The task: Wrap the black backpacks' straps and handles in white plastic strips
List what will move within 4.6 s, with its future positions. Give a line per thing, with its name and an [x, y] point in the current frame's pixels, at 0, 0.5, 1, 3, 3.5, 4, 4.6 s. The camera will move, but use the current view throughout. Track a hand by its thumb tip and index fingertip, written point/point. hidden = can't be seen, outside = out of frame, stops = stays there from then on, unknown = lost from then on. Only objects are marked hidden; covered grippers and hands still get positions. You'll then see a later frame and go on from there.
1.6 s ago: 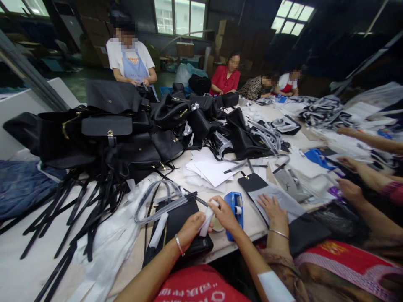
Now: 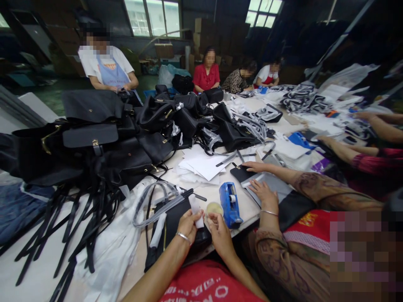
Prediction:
left hand: [204, 213]/[200, 210] [204, 213]/[201, 210] [206, 213]/[202, 206] [208, 215]/[209, 220] [208, 215]/[208, 221] [206, 217]/[207, 219] [208, 218]/[206, 217]
right hand: [210, 221]/[208, 216] [204, 220]/[205, 223] [202, 220]/[203, 218] [242, 223]/[243, 231] [243, 226]/[244, 231] unknown

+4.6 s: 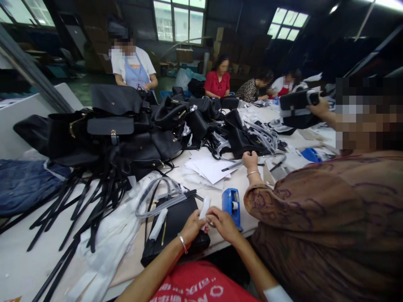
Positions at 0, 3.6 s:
black backpack with wrapped handles: [174, 228] [196, 170]
white plastic wrapping strip: [204, 211] [215, 166]
right hand: [210, 216]/[208, 220] [208, 161]/[211, 157]

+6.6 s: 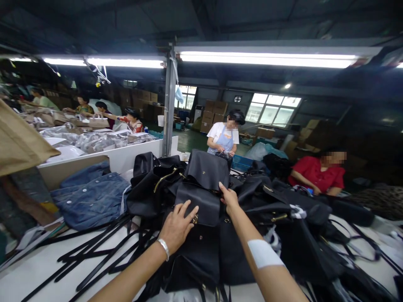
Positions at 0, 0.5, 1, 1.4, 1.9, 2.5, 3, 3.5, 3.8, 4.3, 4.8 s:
black backpack with gold buckle and zipper: [198, 206] [202, 200] [200, 246] outside hidden hidden hidden hidden hidden hidden hidden
left hand: [192, 223]/[199, 207] [190, 222]/[198, 207] [168, 227]/[175, 215] [101, 201]/[158, 188] unknown
right hand: [220, 186]/[224, 188] [228, 173]/[233, 176] [266, 206]/[272, 212] outside unknown

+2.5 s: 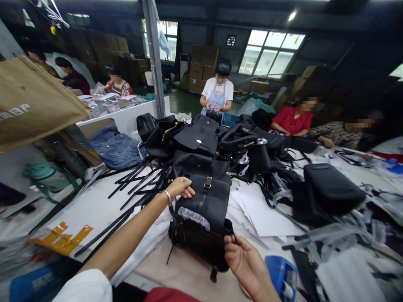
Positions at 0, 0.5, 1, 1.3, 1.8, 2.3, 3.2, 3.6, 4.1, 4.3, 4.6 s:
black backpack with gold buckle and zipper: [201, 220] [203, 224] [207, 229] [210, 237] [213, 238] [214, 244] [230, 255] [220, 243] [211, 248] [208, 246] [206, 238]
left hand: [193, 181]/[192, 182] [184, 243]/[179, 212] [182, 227]/[186, 209] [180, 230]/[188, 227] [178, 238]/[193, 227] [171, 246]/[184, 233] [171, 195]/[166, 199] [183, 192]/[182, 191] [194, 210]/[192, 215] [194, 214]/[191, 218] [181, 210]/[180, 209]
right hand: [235, 236]/[234, 237] [237, 230]/[236, 228] [238, 241]/[237, 246] [249, 249]/[248, 236] [237, 252]/[232, 247] [240, 256]/[236, 251] [234, 230]/[228, 234] [232, 220]/[225, 218] [233, 227]/[226, 223] [226, 225]/[223, 224] [224, 225]/[223, 224]

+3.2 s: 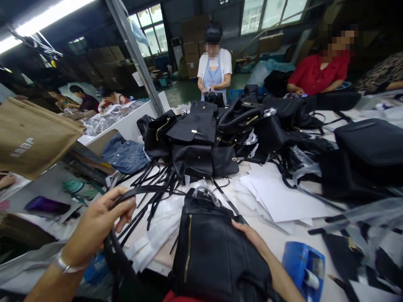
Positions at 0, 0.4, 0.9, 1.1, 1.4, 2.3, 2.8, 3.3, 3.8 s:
black backpack with gold buckle and zipper: [217, 252] [215, 237] [210, 241] [210, 237] [210, 230] [195, 230] [192, 229] [198, 230] [199, 228]
left hand: [136, 199]/[134, 204] [172, 189]/[173, 188] [192, 204]/[192, 209] [195, 207]/[193, 212] [178, 206]/[179, 204] [206, 173]/[207, 172] [194, 182]/[196, 184] [171, 242]/[167, 248] [175, 242]/[179, 240]
right hand: [233, 222]/[228, 225] [229, 211]/[224, 209] [230, 218]/[226, 214] [228, 215]/[227, 214] [230, 214]/[231, 213] [219, 229]/[217, 223] [203, 212]/[201, 214] [210, 210]/[219, 199] [219, 236]/[224, 229]

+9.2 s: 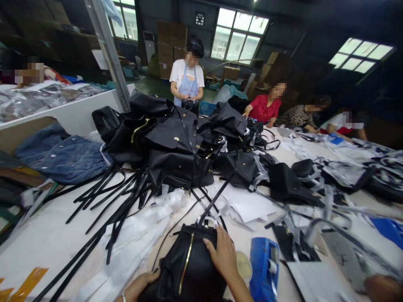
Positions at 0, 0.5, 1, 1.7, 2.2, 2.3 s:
black backpack with gold buckle and zipper: [192, 264] [191, 271] [191, 267] [188, 271] [178, 258] [179, 257]
right hand: [209, 240]/[216, 226] [213, 206]/[217, 203] [215, 196]/[214, 196] [237, 216]/[235, 218] [263, 171]/[273, 160] [233, 184]/[241, 166]

